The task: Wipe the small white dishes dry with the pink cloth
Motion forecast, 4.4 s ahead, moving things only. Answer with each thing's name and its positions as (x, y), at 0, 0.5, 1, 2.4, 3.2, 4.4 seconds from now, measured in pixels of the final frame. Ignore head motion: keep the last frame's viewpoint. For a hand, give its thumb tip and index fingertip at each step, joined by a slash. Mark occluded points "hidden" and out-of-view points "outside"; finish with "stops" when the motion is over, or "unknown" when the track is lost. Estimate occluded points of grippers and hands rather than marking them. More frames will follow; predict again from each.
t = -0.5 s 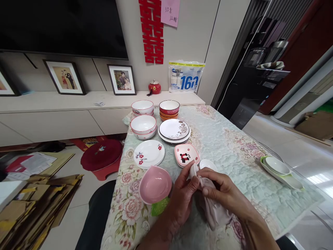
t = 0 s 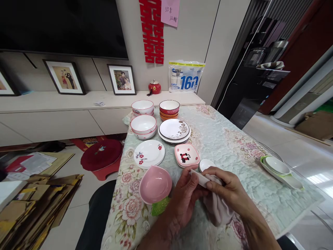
pink cloth: (217, 205) (217, 201) (207, 206) (208, 217) (204, 214) hidden
left hand: (197, 172)/(200, 167) (204, 178)/(201, 180) (201, 181)/(201, 181) (203, 188)/(209, 185) (207, 182)/(206, 179) unknown
right hand: (205, 182)/(200, 178) (206, 171)/(205, 167) (198, 174)/(193, 172) (195, 179)/(187, 173) (196, 179)/(187, 171) unknown

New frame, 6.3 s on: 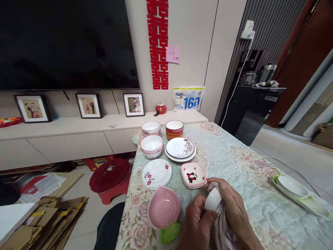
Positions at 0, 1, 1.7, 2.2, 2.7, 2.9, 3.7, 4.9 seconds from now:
small white dish: (213, 201) (209, 193) (206, 194) (205, 192) (201, 190) (200, 189) (205, 190) (208, 196)
pink cloth: (224, 228) (232, 228) (228, 239) (226, 237) (229, 229) (229, 231) (227, 239) (228, 225)
left hand: (219, 211)/(211, 215) (213, 199)/(210, 190) (212, 200)/(210, 194) (211, 197)/(209, 192) (204, 193)/(202, 188) (204, 192)/(202, 189) (208, 194)/(205, 189) (211, 204)/(211, 203)
right hand: (219, 185)/(206, 183) (222, 183)/(215, 180) (215, 192)/(210, 191) (213, 191)/(209, 193) (221, 183)/(215, 182) unknown

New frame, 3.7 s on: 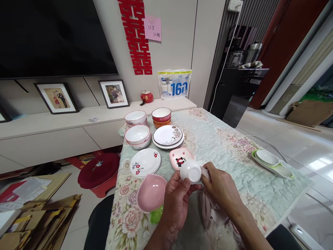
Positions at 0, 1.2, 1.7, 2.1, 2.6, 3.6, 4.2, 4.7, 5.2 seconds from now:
small white dish: (190, 172) (194, 177) (188, 179) (194, 175) (184, 170) (186, 173) (193, 176) stops
pink cloth: (211, 210) (211, 199) (205, 204) (213, 196) (204, 210) (207, 207) (209, 200) (201, 208) (211, 198)
left hand: (192, 176)/(191, 171) (196, 184)/(197, 183) (195, 181)/(195, 182) (197, 180)/(196, 177) (190, 175)/(191, 172) (189, 175)/(189, 175) (193, 180)/(196, 180) (194, 179)/(195, 180) (193, 179)/(195, 176)
right hand: (203, 173)/(203, 172) (201, 167)/(197, 160) (195, 176)/(187, 166) (205, 164)/(199, 157) (193, 177)/(184, 169) (196, 174)/(192, 172) (201, 166)/(197, 163) (192, 180)/(185, 173) (204, 161)/(198, 157)

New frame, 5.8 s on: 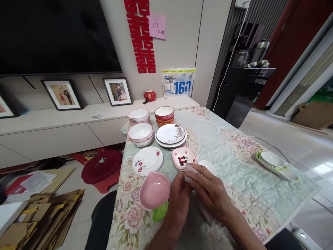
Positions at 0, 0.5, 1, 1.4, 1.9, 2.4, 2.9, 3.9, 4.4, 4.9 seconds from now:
small white dish: (195, 172) (193, 171) (190, 177) (197, 175) (188, 175) (187, 170) (189, 170) (191, 173) (200, 188) (196, 176)
pink cloth: (205, 210) (212, 198) (206, 206) (213, 202) (202, 207) (207, 209) (208, 202) (211, 203) (215, 210) (214, 210)
left hand: (195, 177)/(197, 176) (196, 177)/(196, 173) (198, 179)/(198, 176) (199, 182)/(199, 182) (197, 177)/(196, 173) (194, 175)/(191, 172) (195, 175)/(192, 172) (186, 171)/(191, 164) (192, 173)/(205, 174) (203, 185)/(196, 163)
right hand: (194, 180)/(185, 172) (206, 162)/(199, 158) (198, 176)/(189, 166) (205, 165)/(198, 159) (197, 178)/(187, 165) (197, 176)/(193, 173) (201, 167)/(199, 165) (204, 175)/(195, 167) (203, 179)/(195, 176) (200, 185)/(199, 187)

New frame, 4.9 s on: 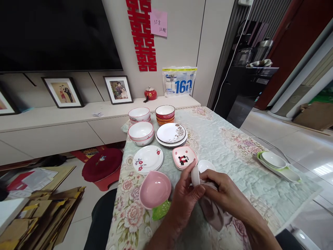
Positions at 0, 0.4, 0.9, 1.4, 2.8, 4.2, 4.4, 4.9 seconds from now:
small white dish: (196, 176) (196, 177) (198, 177) (195, 178) (196, 177) (196, 186) (196, 184) (195, 183)
pink cloth: (214, 210) (212, 209) (216, 206) (213, 208) (215, 205) (209, 203) stops
left hand: (203, 185)/(197, 162) (204, 185)/(199, 165) (208, 191)/(199, 164) (197, 176)/(199, 165) (203, 183)/(199, 165) (195, 181)/(199, 178) (192, 177)/(196, 174) (194, 182)/(198, 181)
right hand: (200, 185)/(199, 187) (202, 175)/(199, 175) (201, 174)/(201, 174) (200, 181)/(194, 183) (202, 178)/(200, 179) (203, 177)/(193, 173) (198, 173)/(193, 173) (204, 176)/(193, 170)

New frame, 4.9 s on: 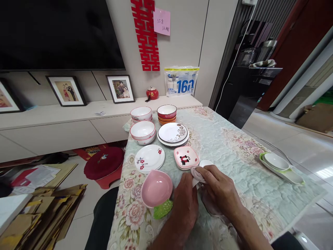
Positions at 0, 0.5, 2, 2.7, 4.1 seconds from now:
pink cloth: (210, 203) (211, 205) (216, 203) (215, 210) (213, 208)
left hand: (196, 182)/(200, 181) (194, 180)/(198, 176) (198, 178)/(195, 169) (199, 177)/(200, 163) (201, 180)/(199, 164)
right hand: (206, 176)/(196, 170) (201, 173)/(196, 174) (207, 168)/(202, 172) (201, 180)/(195, 179) (201, 179)/(198, 179)

